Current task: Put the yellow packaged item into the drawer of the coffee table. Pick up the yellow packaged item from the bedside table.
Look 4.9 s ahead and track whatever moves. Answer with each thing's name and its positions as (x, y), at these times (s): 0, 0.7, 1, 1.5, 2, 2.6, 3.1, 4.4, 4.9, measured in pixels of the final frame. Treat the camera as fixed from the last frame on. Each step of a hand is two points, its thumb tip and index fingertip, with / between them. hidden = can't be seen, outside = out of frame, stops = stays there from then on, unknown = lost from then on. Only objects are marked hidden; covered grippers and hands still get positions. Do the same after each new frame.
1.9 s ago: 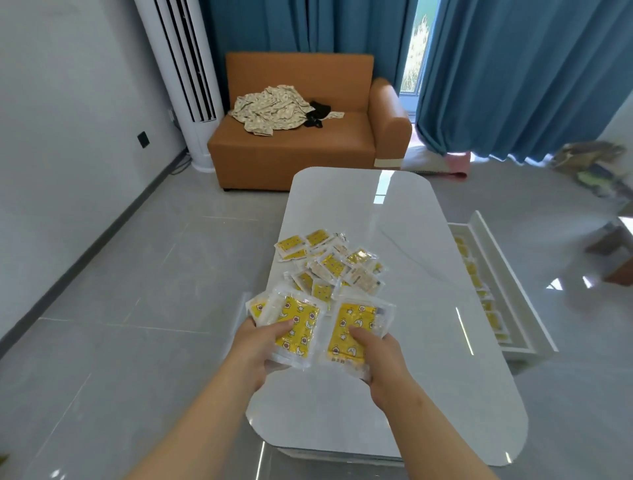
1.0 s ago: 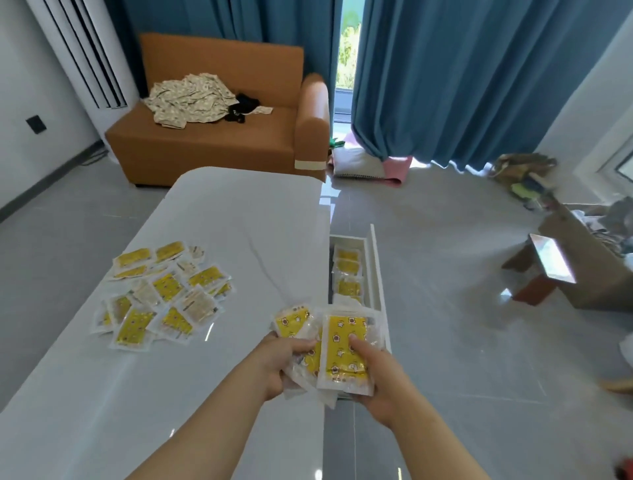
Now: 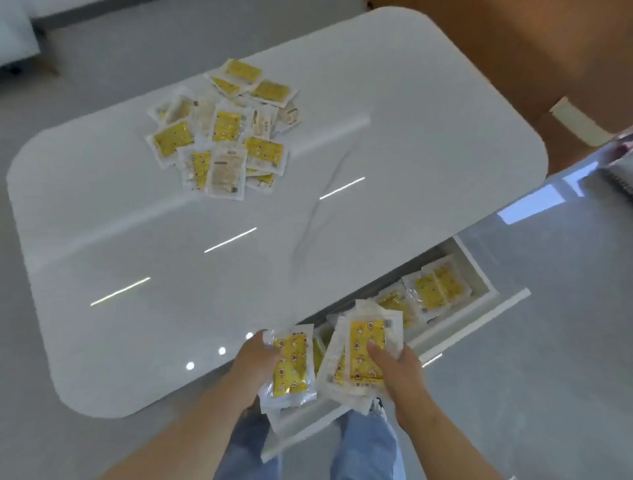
bunch of yellow packets: (290, 364) (296, 372) (294, 365) (310, 364) (320, 369) (336, 347) (330, 347) hidden hidden
bunch of yellow packets: (365, 352) (334, 344) (330, 342) (343, 350) (342, 348) (352, 335) (358, 329) hidden hidden
left hand: (276, 350)/(282, 339) (282, 366)/(280, 347) (296, 350)/(290, 330) (292, 358)/(281, 333) (320, 342)/(318, 310) (336, 356)/(328, 317) (326, 352)/(314, 326) outside outside
right hand: (368, 341)/(369, 337) (332, 337)/(335, 330) (323, 336)/(331, 325) (339, 342)/(348, 348) (346, 334)/(353, 338) (367, 337)/(338, 311) (359, 348)/(348, 323) outside outside

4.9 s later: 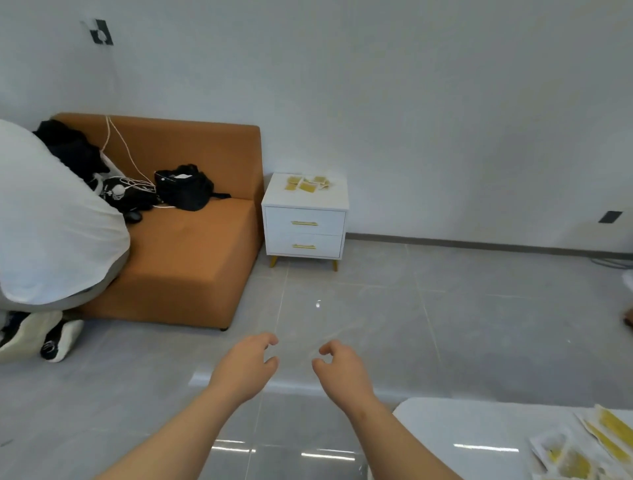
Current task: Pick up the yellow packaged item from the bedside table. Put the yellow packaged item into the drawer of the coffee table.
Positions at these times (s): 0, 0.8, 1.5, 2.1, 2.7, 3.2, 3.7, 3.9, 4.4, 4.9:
bunch of yellow packets: (292, 186) (292, 186) (292, 186) (292, 183) (287, 184) (307, 185) (302, 179) (300, 162) (301, 133) (353, 167)
bunch of yellow packets: (320, 180) (320, 180) (320, 180) (318, 180) (326, 178) (338, 172) (328, 175) (330, 160) (331, 135) (373, 177)
left hand: (276, 353)/(276, 335) (288, 186)/(288, 185) (288, 165)/(288, 168) (296, 181)/(284, 180) (289, 181)/(287, 182) (309, 184)/(305, 185) (304, 177)/(295, 174) (303, 160)/(302, 161) (306, 132)/(307, 130) (354, 165)/(361, 162)
right hand: (317, 356)/(318, 346) (306, 193)/(308, 195) (308, 168)/(311, 171) (316, 177)/(333, 181) (324, 181)/(325, 182) (335, 175)/(337, 176) (326, 177)/(327, 176) (327, 161)/(328, 161) (328, 136)/(332, 135) (373, 180)/(378, 178)

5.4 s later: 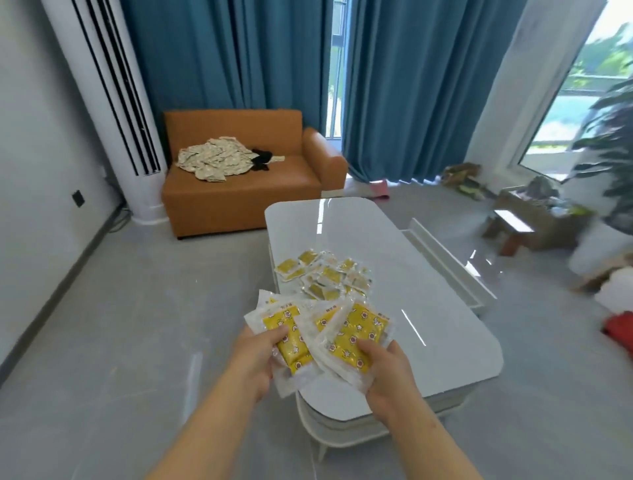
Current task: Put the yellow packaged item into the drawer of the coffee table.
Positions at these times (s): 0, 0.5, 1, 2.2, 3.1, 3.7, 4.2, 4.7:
bunch of yellow packets: (287, 338) (414, 252) (507, 229) (456, 187) (453, 195) (448, 210) (422, 240) (419, 261)
bunch of yellow packets: (354, 336) (467, 248) (545, 226) (467, 179) (438, 187) (420, 195) (404, 224) (403, 243)
left hand: (290, 332)/(286, 318) (416, 244)/(410, 242) (510, 224)/(506, 221) (456, 185)/(453, 184) (448, 198)/(443, 198) (446, 214)/(442, 215) (421, 244)/(415, 245) (418, 263)/(411, 268)
right hand: (353, 344)/(356, 334) (459, 261)/(462, 255) (533, 236)/(532, 232) (465, 183)/(459, 184) (440, 189)/(433, 191) (421, 198)/(416, 196) (406, 225)/(402, 226) (406, 243)/(400, 244)

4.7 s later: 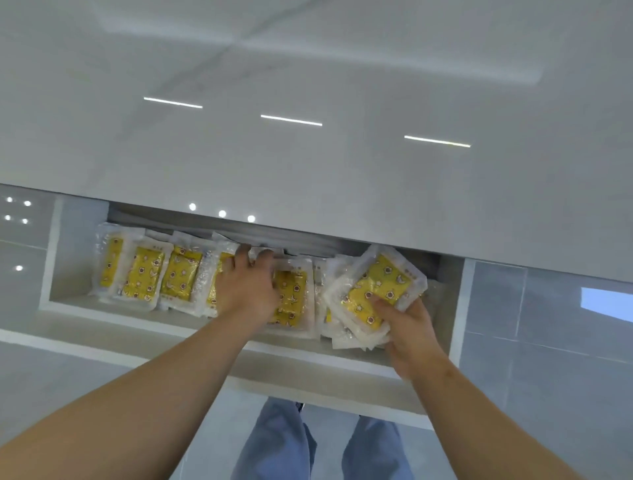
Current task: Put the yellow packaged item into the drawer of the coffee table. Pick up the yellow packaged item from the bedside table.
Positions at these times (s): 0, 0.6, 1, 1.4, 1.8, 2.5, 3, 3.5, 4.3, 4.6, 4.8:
bunch of yellow packets: (285, 295) (311, 299) (315, 297) (282, 276) (250, 286) (95, 315) hidden hidden hidden hidden hidden
bunch of yellow packets: (375, 292) (389, 303) (395, 305) (368, 302) (368, 302) (368, 302) hidden hidden hidden hidden hidden
left hand: (271, 277)/(274, 249) (296, 275)/(303, 240) (321, 287)/(316, 252) (268, 262)/(269, 240) (238, 271)/(240, 233) (107, 254)/(115, 181) unknown
right hand: (367, 298)/(375, 279) (383, 308)/(387, 300) (405, 312)/(397, 298) (335, 301)/(322, 278) (344, 306)/(348, 262) (206, 285)/(260, 214) unknown

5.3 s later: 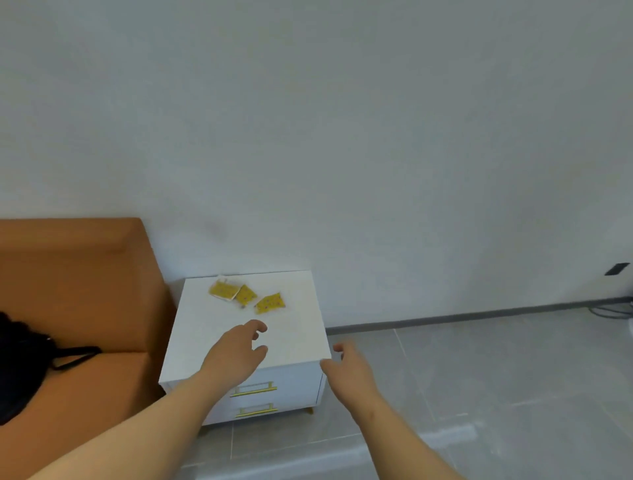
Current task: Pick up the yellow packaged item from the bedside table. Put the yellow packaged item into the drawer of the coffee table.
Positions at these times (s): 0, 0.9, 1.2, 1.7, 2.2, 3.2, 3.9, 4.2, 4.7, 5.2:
bunch of yellow packets: (229, 291) (230, 296) (226, 298) (245, 273) (344, 381) hidden hidden hidden hidden hidden
yellow packet: (270, 303) (268, 303) (264, 307) (257, 288) (343, 425) hidden hidden hidden hidden hidden
left hand: (266, 342)/(267, 324) (259, 308)/(242, 284) (226, 314)/(236, 293) (236, 277)/(235, 278) (318, 420)/(333, 427) unknown
right hand: (325, 359)/(334, 343) (260, 300)/(281, 289) (262, 304)/(269, 299) (260, 282)/(255, 280) (349, 398)/(349, 387) unknown

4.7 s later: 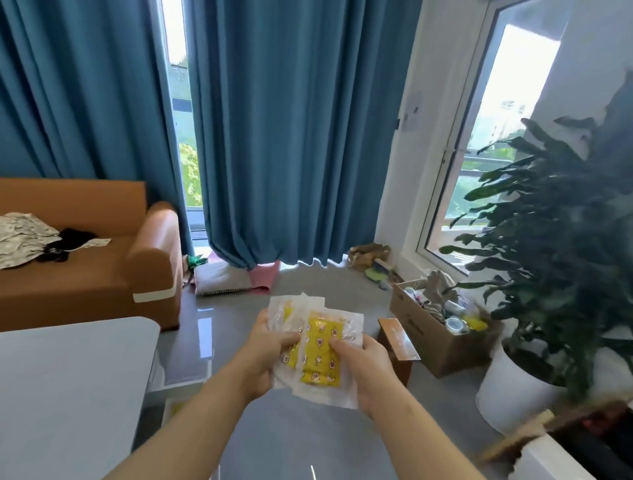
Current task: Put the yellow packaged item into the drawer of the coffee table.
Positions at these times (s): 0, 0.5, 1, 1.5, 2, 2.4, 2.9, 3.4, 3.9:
bunch of yellow packets: (291, 338) (279, 300) (212, 332) (172, 348) (175, 402) (168, 460) (171, 463) outside outside
yellow packet: (323, 351) (295, 304) (223, 338) (180, 355) (189, 379) (185, 410) (176, 417) (181, 420) (181, 420)
left hand: (303, 335)/(294, 314) (278, 293)/(275, 292) (204, 335)/(189, 326) (161, 359)/(150, 354) (165, 427)/(144, 427) outside (165, 478)/outside outside outside
right hand: (330, 343)/(330, 338) (302, 291)/(300, 288) (224, 322)/(219, 318) (174, 338)/(168, 338) (186, 360)/(181, 366) (173, 395)/(171, 400) (172, 432)/(146, 433) (162, 467)/outside (179, 476)/outside

